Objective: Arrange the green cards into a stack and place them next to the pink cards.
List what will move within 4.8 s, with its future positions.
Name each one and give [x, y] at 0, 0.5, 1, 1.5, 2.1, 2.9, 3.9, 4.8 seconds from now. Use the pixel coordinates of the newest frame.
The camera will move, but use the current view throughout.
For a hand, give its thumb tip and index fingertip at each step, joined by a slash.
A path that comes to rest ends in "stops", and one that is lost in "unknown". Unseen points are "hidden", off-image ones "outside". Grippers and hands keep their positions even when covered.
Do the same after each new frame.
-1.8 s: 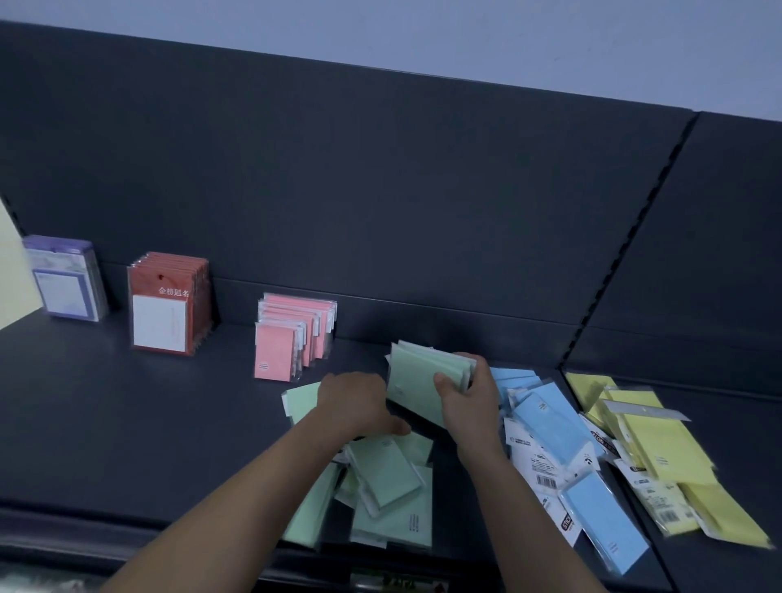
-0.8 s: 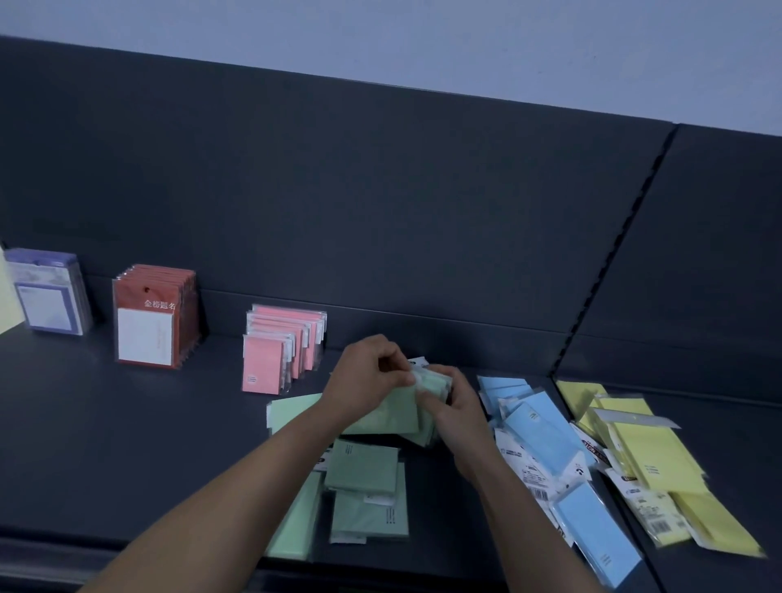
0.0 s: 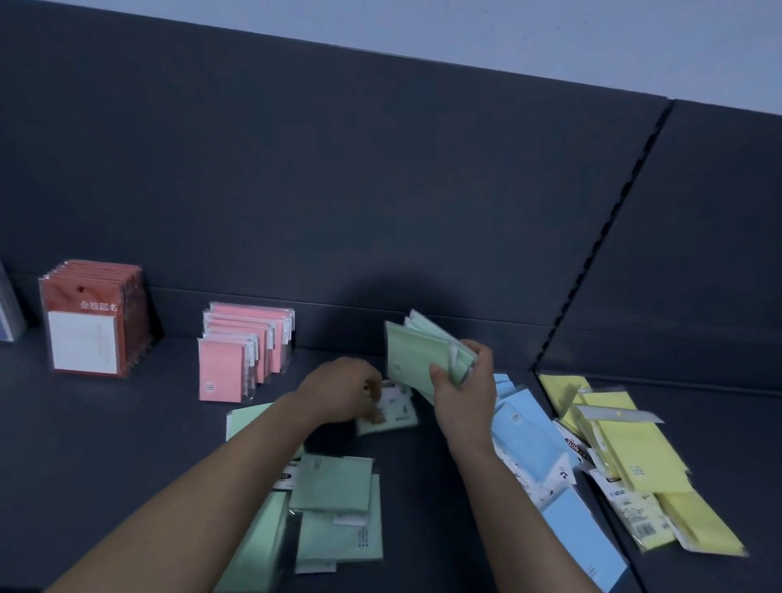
stack of wide green card packs: [430, 355] [384, 355] [371, 358] [367, 348] stops
green card pack with barcode label: [391, 411] [391, 411] [391, 411] [391, 411] [391, 411] [328, 457] [339, 477] [335, 426]
square green card pack: [247, 421] [247, 421] [247, 421] [247, 421] [247, 421] [267, 443] [305, 427] [314, 421]
left hand: [379, 414]/[376, 400] [368, 371]/[360, 342] [356, 367]/[341, 334] [343, 355]/[336, 344] [345, 346]/[338, 345] [278, 435]/[293, 386] [321, 385]/[311, 375] [330, 406]/[335, 374]
right hand: [432, 365]/[454, 343] [401, 376]/[405, 339] [392, 367]/[406, 331] [395, 359]/[390, 345] [394, 350]/[392, 355] [359, 443]/[349, 405] [359, 402]/[382, 374] [355, 391]/[366, 363]

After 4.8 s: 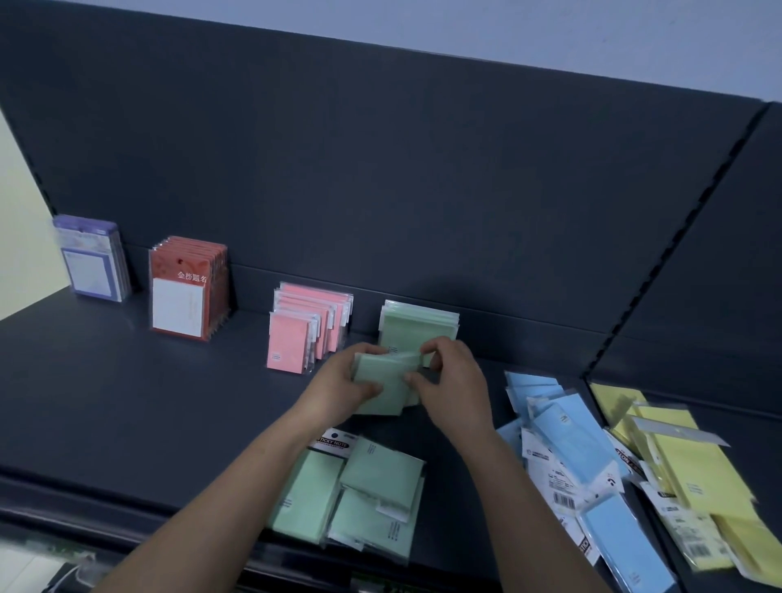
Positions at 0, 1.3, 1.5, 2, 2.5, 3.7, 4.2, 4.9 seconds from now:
green card pack with barcode label: [412, 377] [422, 396] [429, 393] [446, 386] [448, 391] [422, 348] [418, 337] [416, 339]
small green card pack: [382, 471] [382, 471] [382, 471] [382, 471] [382, 471] [382, 471] [382, 471] [345, 401]
square green card pack: [376, 520] [385, 510] [397, 464] [412, 403] [428, 404] [419, 364] [414, 350] [413, 350]
left hand: [383, 384]/[389, 355] [368, 531]/[369, 465] [389, 478]/[393, 436] [400, 403]/[415, 384] [411, 398]/[408, 374] [397, 363]/[394, 358] [396, 350]/[381, 360] [335, 451]/[325, 417]
right hand: [406, 374]/[418, 349] [429, 394]/[438, 377] [435, 394]/[450, 377] [452, 382]/[464, 367] [462, 380]/[458, 381] [435, 372]/[443, 353] [432, 356]/[435, 355] [345, 400]/[377, 398]

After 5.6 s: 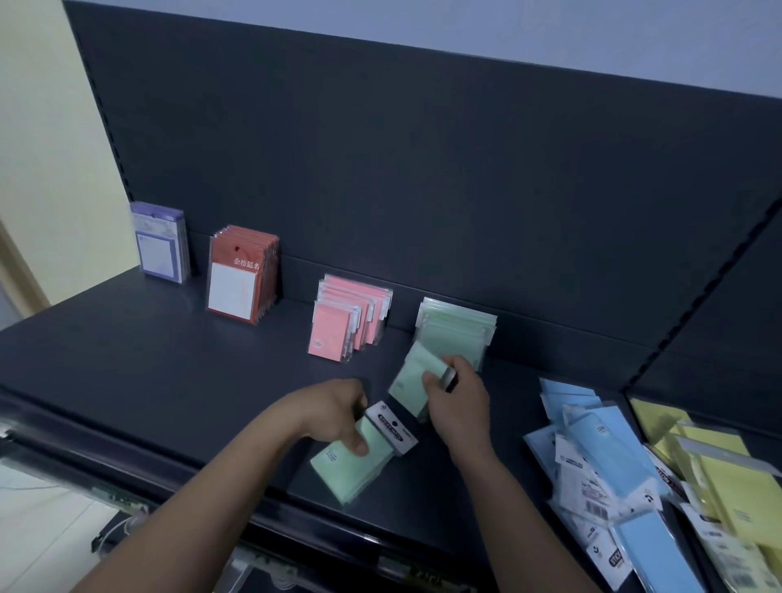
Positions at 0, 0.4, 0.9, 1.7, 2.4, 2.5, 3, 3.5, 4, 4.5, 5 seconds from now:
small green card pack: [419, 379] [406, 397] [430, 396] [431, 405] [446, 365] stops
narrow green card pack with header: [358, 456] [384, 379] [420, 383] [424, 378] hidden hidden hidden hidden hidden hidden hidden
left hand: [366, 452]/[363, 419] [381, 370]/[395, 372] [432, 402]/[426, 354] [430, 405]/[420, 376] [435, 366]/[423, 348] [434, 365]/[419, 333] [435, 383]/[437, 331] [444, 383]/[411, 315] [448, 386]/[436, 318] [435, 377]/[429, 350] [434, 382]/[423, 359]
right hand: [428, 369]/[431, 363] [414, 387]/[419, 374] [426, 402]/[434, 366] [431, 405]/[444, 369] [450, 373]/[464, 369] [452, 371]/[475, 361] [455, 377]/[473, 337] [442, 373]/[490, 334] [431, 384]/[471, 332] [446, 379]/[462, 380] [448, 378]/[465, 363]

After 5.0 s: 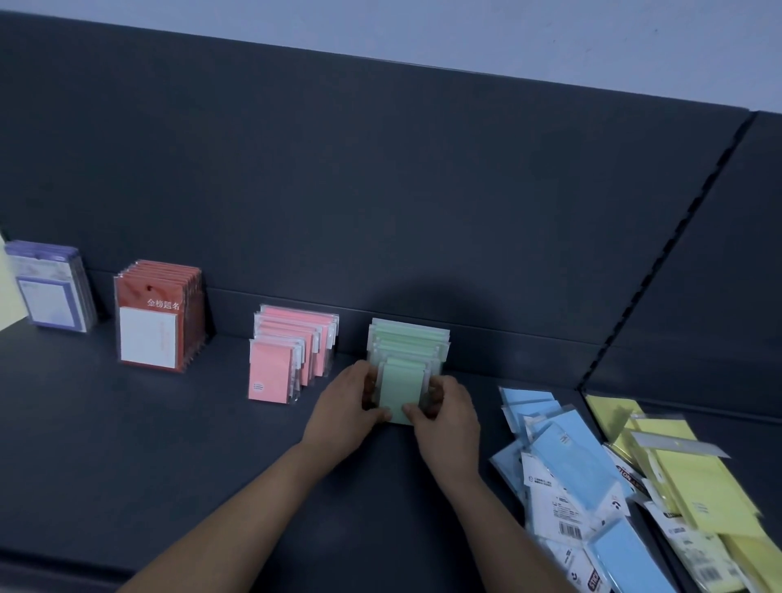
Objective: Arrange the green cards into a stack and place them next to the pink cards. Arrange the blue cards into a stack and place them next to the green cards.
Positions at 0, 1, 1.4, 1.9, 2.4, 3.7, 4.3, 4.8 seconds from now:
square blue card pack: [528, 396] [526, 404] [543, 405] [553, 407] [539, 406] [526, 401] [388, 490] [396, 487]
square blue card pack: hidden hidden hidden [616, 453] hidden [615, 431] [496, 493] [501, 520]
small blue card pack: [573, 465] [617, 489] [638, 501] [613, 542] stops
left hand: [392, 412]/[378, 388] [505, 407]/[502, 382] [551, 439]/[522, 394] [506, 456]/[508, 422] [522, 440]/[492, 384] [528, 384]/[523, 378] [406, 428]/[415, 420] [472, 493]/[463, 453]
right hand: [407, 405]/[423, 386] [516, 409]/[532, 387] [565, 426]/[565, 400] [532, 443]/[545, 441] [548, 396]/[550, 396] [524, 395]/[534, 372] [506, 452]/[521, 447] [510, 453]/[532, 442]

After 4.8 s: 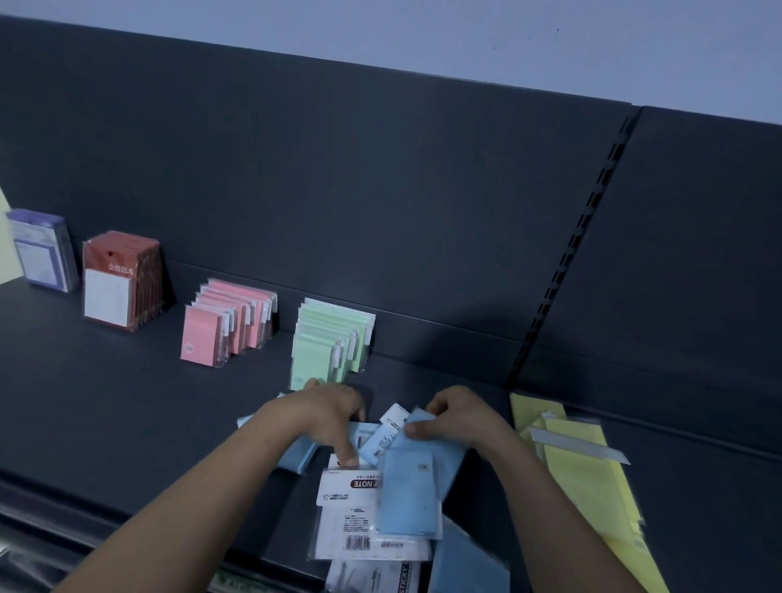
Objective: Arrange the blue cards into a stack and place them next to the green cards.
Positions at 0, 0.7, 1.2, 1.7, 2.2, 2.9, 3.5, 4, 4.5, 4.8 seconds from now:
wide blue card packs: [430, 443] [430, 431] [438, 381] [466, 382] [464, 394] [444, 413] [444, 399] [437, 396] [432, 400] [433, 387]
wide blue card pack with barcode: [360, 438] [403, 346] [435, 367] hidden hidden hidden hidden hidden hidden hidden
wide blue pack with white back: [354, 516] [354, 516] [354, 516] [354, 516] [354, 516] [363, 451] [423, 414] [432, 410] hidden hidden
left hand: [356, 463]/[360, 428] [381, 341]/[383, 331] [383, 397]/[415, 400] [417, 434]/[403, 389] [388, 463]/[376, 429] [373, 427]/[380, 396] [414, 423]/[414, 363] [425, 406]/[391, 325] [404, 412]/[407, 377] [402, 385]/[400, 372]
right hand: [401, 432]/[426, 425] [434, 391]/[437, 403] [479, 338]/[447, 364] [476, 372]/[491, 360] [473, 380]/[488, 370] [448, 404]/[463, 390] [453, 387]/[462, 375] [442, 393]/[473, 372] [451, 421]/[474, 377] [461, 400]/[469, 376]

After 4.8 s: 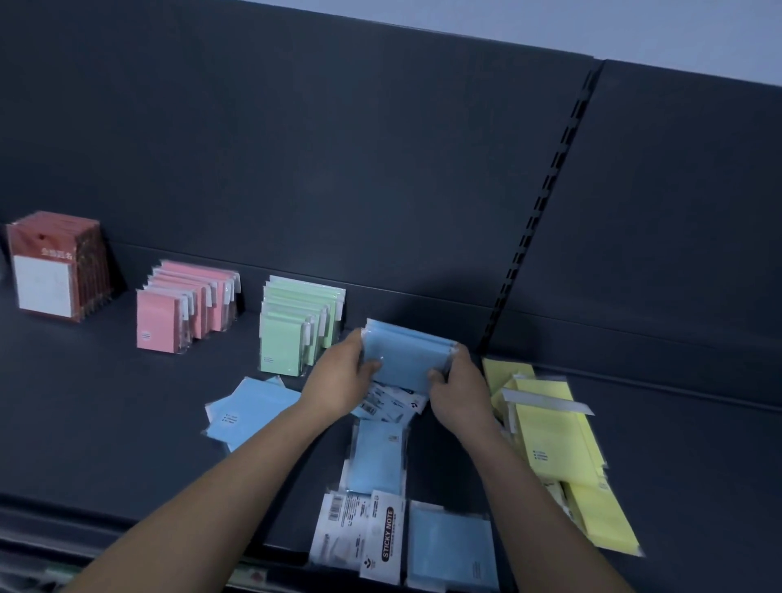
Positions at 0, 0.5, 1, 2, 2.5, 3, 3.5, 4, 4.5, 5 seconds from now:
square blue card pack: [250, 412] [250, 412] [250, 412] [250, 412] [250, 412] [250, 412] [276, 419] [289, 430] [344, 388] [363, 402]
wide blue card packs: [407, 357] [416, 334] stops
square blue card pack: [451, 549] [451, 549] [451, 549] [451, 549] [455, 542] [444, 520] [422, 480] stops
blue card pack with barcode label: [389, 403] [389, 403] [389, 403] [393, 352] [442, 382] [441, 397] [398, 401] [376, 409] [406, 387] [385, 365]
left hand: [376, 358]/[373, 345] [391, 334]/[385, 329] [395, 335]/[377, 344] [378, 365]/[374, 360] [460, 564]/[440, 496] [434, 515]/[434, 463] [309, 400]/[277, 370] [287, 387]/[303, 352] [335, 344]/[332, 322] [326, 366]/[320, 351]
right hand: [435, 368]/[442, 344] [444, 337]/[451, 334] [443, 336]/[461, 321] [420, 334]/[413, 346] [458, 374]/[463, 361] [453, 381]/[458, 373] [408, 386]/[408, 378] [386, 392]/[391, 384] [412, 365]/[416, 357] [369, 376]/[392, 356]

